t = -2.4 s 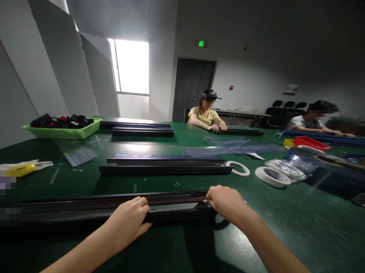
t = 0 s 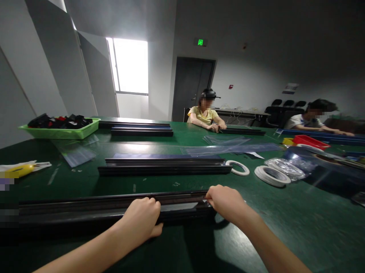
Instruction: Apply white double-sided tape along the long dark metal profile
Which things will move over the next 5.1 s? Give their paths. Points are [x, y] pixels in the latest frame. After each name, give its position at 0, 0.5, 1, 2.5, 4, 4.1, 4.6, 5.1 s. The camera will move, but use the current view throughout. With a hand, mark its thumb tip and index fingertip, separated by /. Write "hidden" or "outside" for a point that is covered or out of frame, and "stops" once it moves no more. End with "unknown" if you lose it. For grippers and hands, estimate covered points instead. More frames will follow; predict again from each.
left hand: [160, 222]/[156, 215] [161, 222]/[161, 208] [161, 220]/[160, 207] [174, 221]/[171, 206] [178, 223]/[172, 213] [178, 224]/[172, 214] [174, 223]/[168, 216] [165, 222]/[158, 210]
right hand: [211, 200]/[209, 204] [212, 200]/[211, 204] [212, 200]/[210, 203] [218, 200]/[214, 202] [217, 200]/[214, 203] [217, 200]/[214, 203] [215, 200]/[210, 202] [209, 203]/[202, 203]

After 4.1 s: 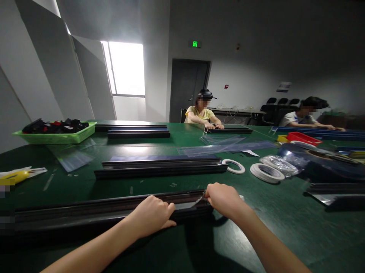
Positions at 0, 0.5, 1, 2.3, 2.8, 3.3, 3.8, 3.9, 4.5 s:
white double-sided tape roll: [235, 199] hidden hidden [229, 196] [226, 195] [224, 194] stops
left hand: [175, 223]/[168, 214] [171, 223]/[164, 216] [162, 222]/[154, 211] [174, 229]/[175, 208] [181, 230]/[177, 207] [186, 232]/[184, 205] [195, 234]/[186, 209] [198, 234]/[187, 209] [202, 232]/[193, 207]
right hand: [212, 199]/[210, 202] [210, 199]/[206, 201] [204, 202]/[198, 202] [206, 198]/[200, 193] [205, 198]/[194, 193] [206, 199]/[195, 193] [205, 199]/[195, 194] [205, 199]/[195, 193] [202, 199]/[196, 196]

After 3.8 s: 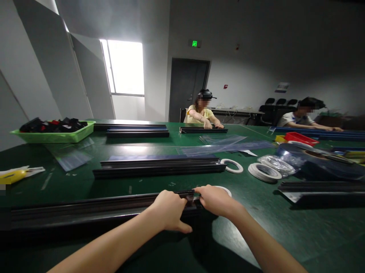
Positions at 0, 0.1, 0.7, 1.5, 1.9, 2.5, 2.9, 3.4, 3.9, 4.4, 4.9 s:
white double-sided tape roll: [222, 193] [221, 193] [221, 193] [220, 192] [224, 192] [203, 183] [190, 177] [192, 176] [201, 176] [192, 181] [188, 179]
left hand: [192, 232]/[184, 207] [195, 232]/[185, 208] [199, 230]/[191, 205] [198, 228]/[189, 206] [197, 227]/[189, 206] [198, 224]/[188, 206] [200, 223]/[188, 206] [186, 218]/[182, 206] [182, 217]/[178, 210] stops
right hand: [203, 198]/[193, 193] [203, 198]/[193, 192] [200, 198]/[194, 195] [202, 199]/[191, 192] [205, 197]/[191, 186] [194, 181]/[187, 175] [186, 189]/[180, 188] [186, 191]/[186, 196] [193, 189]/[195, 196] [182, 198]/[183, 195] [180, 193]/[182, 197]

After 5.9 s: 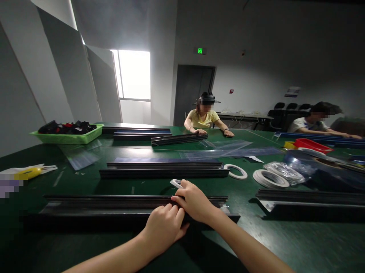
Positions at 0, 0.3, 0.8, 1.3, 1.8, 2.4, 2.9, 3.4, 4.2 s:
long dark metal profile: [133, 212] [135, 213] [138, 216] [143, 227] [146, 229] [175, 208] [179, 207] [182, 208] [187, 206]
white double-sided tape roll: [180, 184] [181, 186] [181, 191] [186, 198] [188, 205] [197, 199] [204, 198] [198, 181] [195, 182]
left hand: [183, 221]/[179, 216] [183, 221]/[180, 217] [188, 230]/[178, 222] [202, 255]/[184, 241] outside/[191, 257] outside/[190, 242] [206, 258]/[192, 237] [202, 251]/[190, 239] [198, 247]/[189, 203]
right hand: [173, 196]/[177, 201] [174, 197]/[180, 200] [178, 202]/[185, 207] [179, 218]/[183, 220] [181, 225]/[188, 234] [191, 211]/[186, 217] [192, 210]/[183, 208] [196, 204]/[182, 199] [189, 200]/[190, 202]

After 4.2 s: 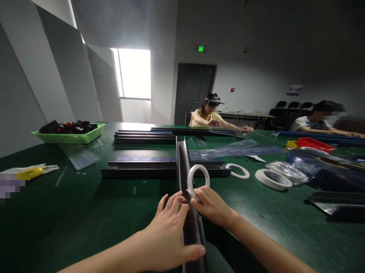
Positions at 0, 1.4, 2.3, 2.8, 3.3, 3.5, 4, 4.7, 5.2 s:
long dark metal profile: [190, 206] [218, 212] [225, 217] [228, 217] [234, 219] [232, 217] [231, 217] stops
white double-sided tape roll: [198, 182] [202, 192] [206, 198] [186, 195] [193, 195] [190, 193] [177, 200] [176, 200] [183, 208]
left hand: [203, 250]/[193, 204] [163, 225]/[177, 207] [161, 223]/[177, 209] [161, 223]/[168, 211] [143, 219]/[152, 188] [144, 221]/[152, 189] [155, 218]/[160, 197] [158, 210]/[161, 208] [140, 187]/[139, 192]
right hand: [193, 201]/[193, 203] [198, 212]/[191, 211] [201, 217]/[195, 217] [172, 228]/[176, 214] [182, 223]/[186, 217] [177, 222]/[183, 215] [178, 218]/[164, 211] [176, 219]/[165, 212] [192, 200]/[178, 192]

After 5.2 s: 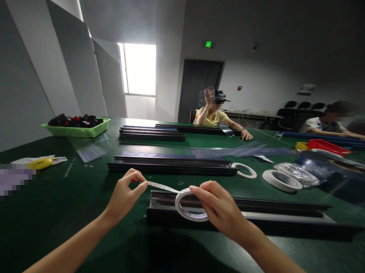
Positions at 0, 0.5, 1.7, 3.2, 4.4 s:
long dark metal profile: [241, 215] [241, 215] [241, 215] [241, 215] [231, 213]
left hand: [148, 181]/[146, 186] [153, 196]/[152, 200] [152, 196]/[149, 204] [163, 220]/[160, 209] [153, 218]/[151, 208]
right hand: [201, 197]/[187, 188] [191, 205]/[194, 213] [191, 205]/[193, 209] [194, 206]/[193, 210] [199, 206]/[193, 209]

